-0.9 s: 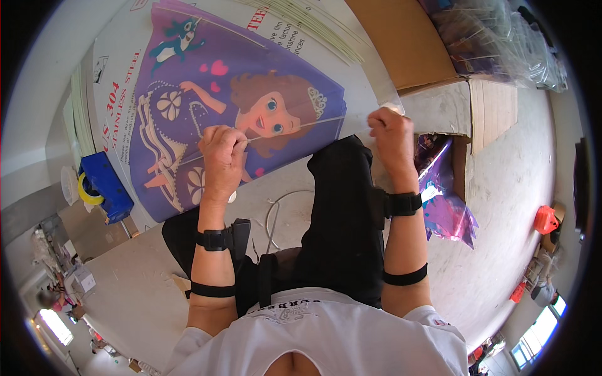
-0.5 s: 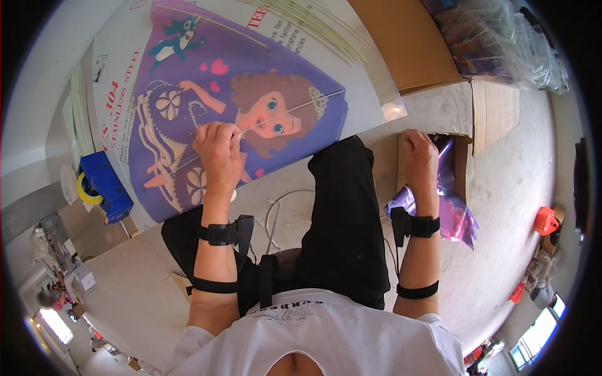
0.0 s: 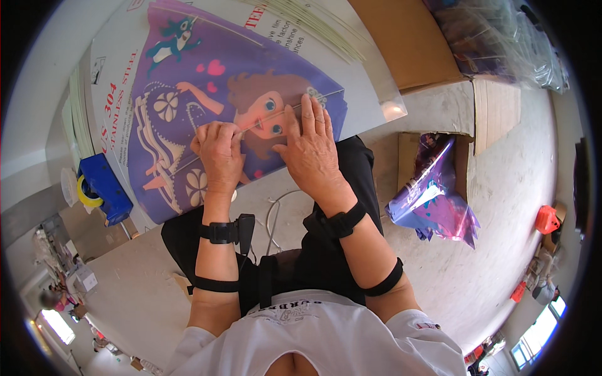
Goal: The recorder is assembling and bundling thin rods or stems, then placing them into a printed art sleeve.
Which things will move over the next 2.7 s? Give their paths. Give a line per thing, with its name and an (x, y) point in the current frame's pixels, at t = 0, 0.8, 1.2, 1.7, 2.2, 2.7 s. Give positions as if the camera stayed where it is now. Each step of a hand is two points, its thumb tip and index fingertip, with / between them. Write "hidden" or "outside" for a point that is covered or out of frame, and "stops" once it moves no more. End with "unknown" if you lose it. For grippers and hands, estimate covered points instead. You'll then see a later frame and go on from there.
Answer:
right hand: (281, 146)/(293, 107) (354, 100)/(349, 101) (376, 106)/(373, 106) (418, 158)/(418, 158) (310, 125)/(318, 98) (358, 92)/(352, 86)

